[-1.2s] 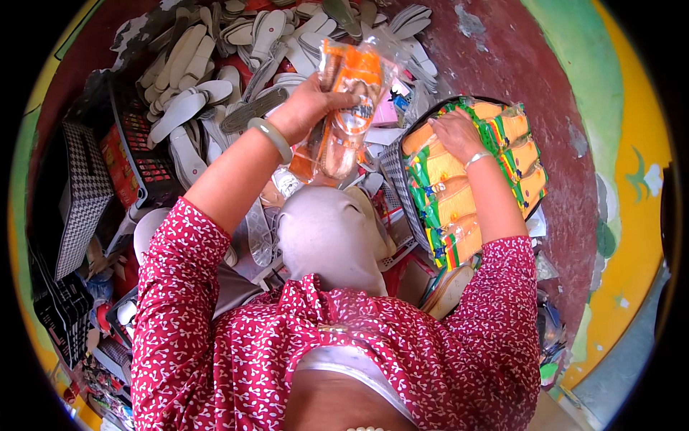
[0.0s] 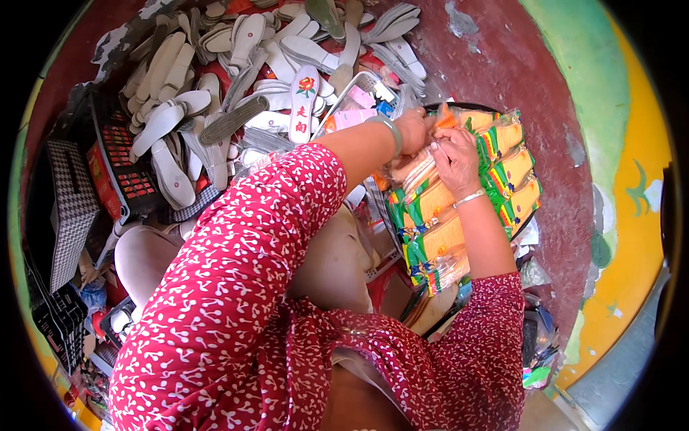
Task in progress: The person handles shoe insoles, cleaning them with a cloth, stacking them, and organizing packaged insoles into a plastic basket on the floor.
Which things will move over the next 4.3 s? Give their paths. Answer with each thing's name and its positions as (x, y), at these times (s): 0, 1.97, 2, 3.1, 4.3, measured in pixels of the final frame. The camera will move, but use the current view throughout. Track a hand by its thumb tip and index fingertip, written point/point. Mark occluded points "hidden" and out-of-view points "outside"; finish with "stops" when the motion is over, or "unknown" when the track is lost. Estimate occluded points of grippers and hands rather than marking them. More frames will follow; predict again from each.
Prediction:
orange packaged insoles: (422, 145) (418, 133) (419, 135) (413, 142) (411, 125)
left hand: (432, 141)/(432, 123) (443, 129)/(434, 115) (443, 127)/(434, 113) (434, 138)/(431, 121) (419, 136)/(411, 121)
right hand: (436, 147)/(439, 147) (430, 181)/(457, 153) (429, 179)/(456, 151) (424, 185)/(455, 158) (450, 192)/(469, 167)

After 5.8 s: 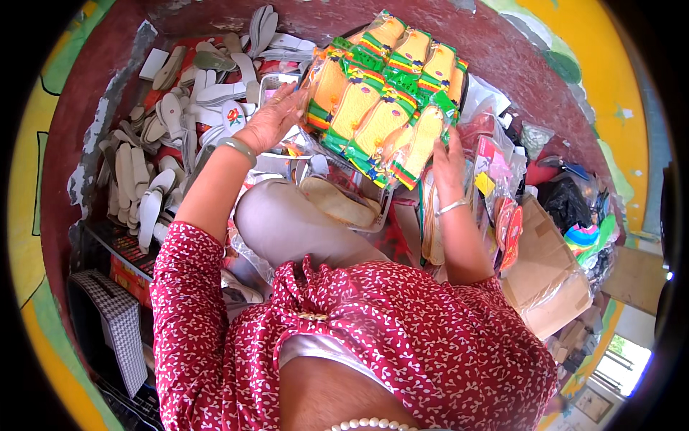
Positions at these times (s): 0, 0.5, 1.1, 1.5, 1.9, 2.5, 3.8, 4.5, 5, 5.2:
orange packaged insoles: (310, 82) (310, 82) (310, 82) (310, 82) (310, 82) (310, 82) (316, 84) (321, 87) (317, 91) (309, 97)
green and yellow insole packet: (423, 140) (415, 137) (419, 125) (416, 116) (413, 129) stops
left hand: (295, 114)/(305, 92) (231, 179)/(230, 162) (206, 233)/(203, 221) (209, 233)/(205, 221) (213, 234)/(209, 221) (214, 238)/(210, 225) (210, 247)/(207, 236) (215, 245)/(212, 232) stops
right hand: (435, 139)/(450, 127) (413, 146)/(411, 145) (384, 121)/(409, 104) (381, 118)/(404, 96) (335, 149)/(331, 114) (322, 123)/(326, 96) (312, 92)/(312, 90) (327, 66)/(332, 62) (307, 69)/(317, 64) (298, 108)/(313, 98)

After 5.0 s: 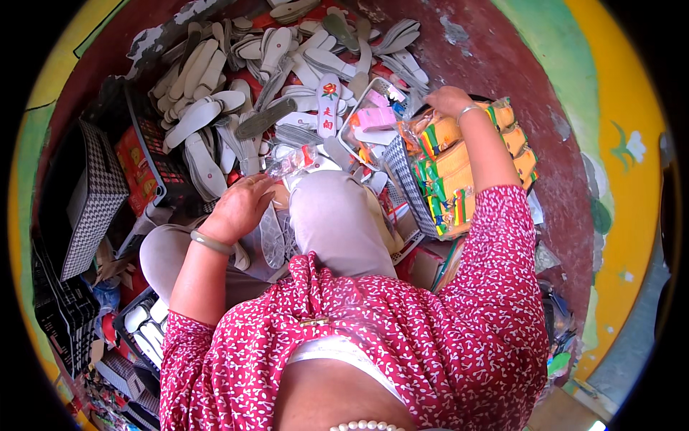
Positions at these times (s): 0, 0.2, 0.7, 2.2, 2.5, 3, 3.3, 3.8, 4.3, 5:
left hand: (270, 196)/(273, 181) (268, 197)/(270, 182) (266, 198)/(267, 183) (254, 211)/(255, 197) (257, 208)/(256, 196) (258, 207)/(257, 194) (257, 209)/(258, 195) (257, 208)/(256, 197) (256, 207)/(254, 202) (255, 203)/(254, 195)
right hand: (426, 102)/(432, 103) (403, 128)/(415, 127) (409, 134)/(416, 132) (440, 134)/(453, 110) (432, 130)/(448, 109) (446, 116)/(458, 102) (502, 160)/(515, 157) (469, 170)/(488, 170) (426, 178)/(449, 151) (420, 169)/(449, 144)

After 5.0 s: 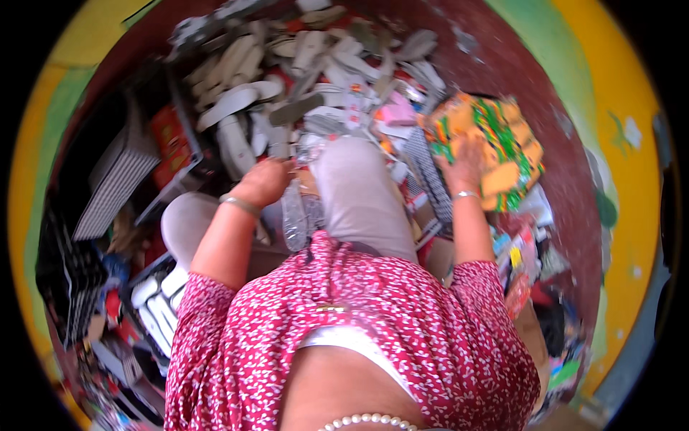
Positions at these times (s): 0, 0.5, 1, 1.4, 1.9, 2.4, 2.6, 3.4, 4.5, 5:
clear plastic wrapper with red label: (316, 149) (316, 149) (316, 149) (316, 149) (316, 149) (316, 149) (316, 149) (347, 154) hidden hidden
stack of white insoles: hidden hidden hidden hidden hidden (303, 128) (303, 128) (303, 128) (323, 147) (322, 153)
left hand: (290, 173)/(289, 168) (274, 186)/(272, 187) (218, 284)/(204, 273) (206, 268)/(203, 259) (226, 201)/(234, 192) (291, 246)/(294, 234) (284, 247)/(286, 238) (284, 252)/(287, 252) stops
right hand: (441, 157)/(466, 135) (414, 123)/(434, 94) (263, 187)/(242, 178) (277, 102)/(255, 89) (330, 78)/(323, 61) (327, 70)/(320, 60) (330, 138)/(332, 122) (358, 170)/(361, 170) (343, 163)/(353, 154) (339, 165)/(354, 156)

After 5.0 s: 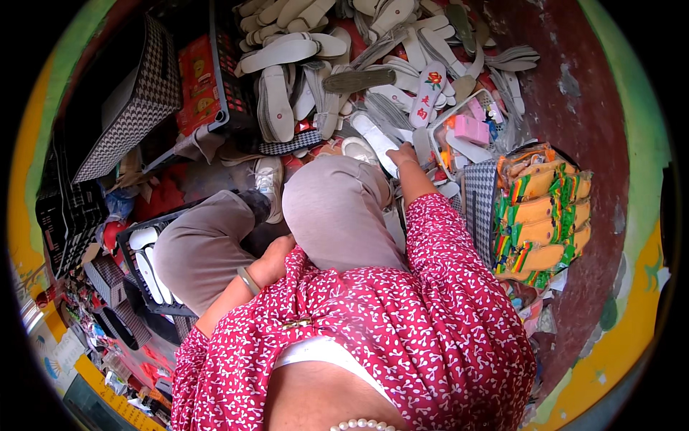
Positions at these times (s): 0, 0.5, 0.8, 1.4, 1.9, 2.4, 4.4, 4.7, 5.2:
stack of white insoles: (375, 140) (369, 142) (326, 100) (294, 84) stops
stack of white insoles: (389, 113) (389, 113) (389, 113) (377, 116) (457, 75) (337, 75) stops
white insole: hidden hidden hidden hidden (407, 145) (407, 145) (230, 79) (209, 112) (228, 115)
left hand: (306, 251)/(308, 240) (308, 251)/(308, 241) (306, 252)/(310, 241) (302, 253)/(305, 248) (306, 253)/(308, 245) (302, 251)/(307, 244) (189, 80)/(197, 70) (178, 100)/(185, 92) (196, 102)/(202, 93)
right hand: (388, 153)/(406, 147) (376, 150)/(392, 141) (341, 105)/(351, 95) (374, 140)/(384, 124) (460, 75)/(474, 74) (395, 110)/(394, 102) (394, 81)/(388, 79) (389, 154)/(393, 147) (384, 149)/(387, 143)

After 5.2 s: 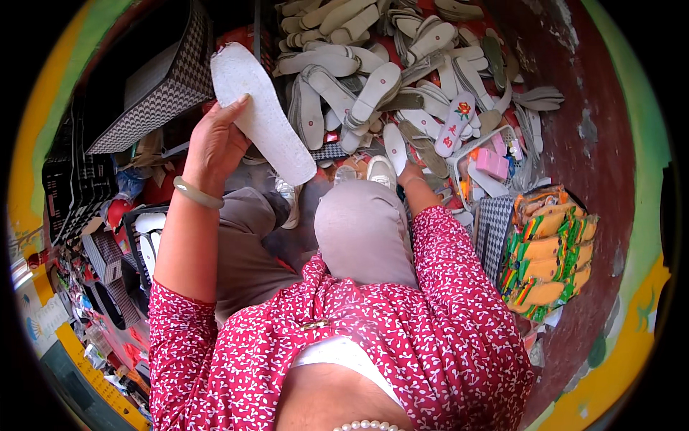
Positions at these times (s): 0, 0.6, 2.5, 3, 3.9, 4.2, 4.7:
white insole: (262, 113) (303, 91) hidden (247, 107) (319, 65) (327, 79) hidden
white insole with round red stamp: (395, 149) (427, 86) hidden (251, 103) (272, 87) (277, 97) hidden
white insole: hidden hidden hidden (447, 154) (311, 85) (305, 87) (301, 91)
left hand: (243, 95)/(250, 87) (260, 76)/(278, 69) unknown
right hand: (406, 171)/(408, 165) (428, 129)/(417, 120) (417, 182)/(414, 178) (466, 149)/(463, 145) (353, 151)/(343, 136) (351, 146)/(338, 136) (358, 146)/(346, 137)

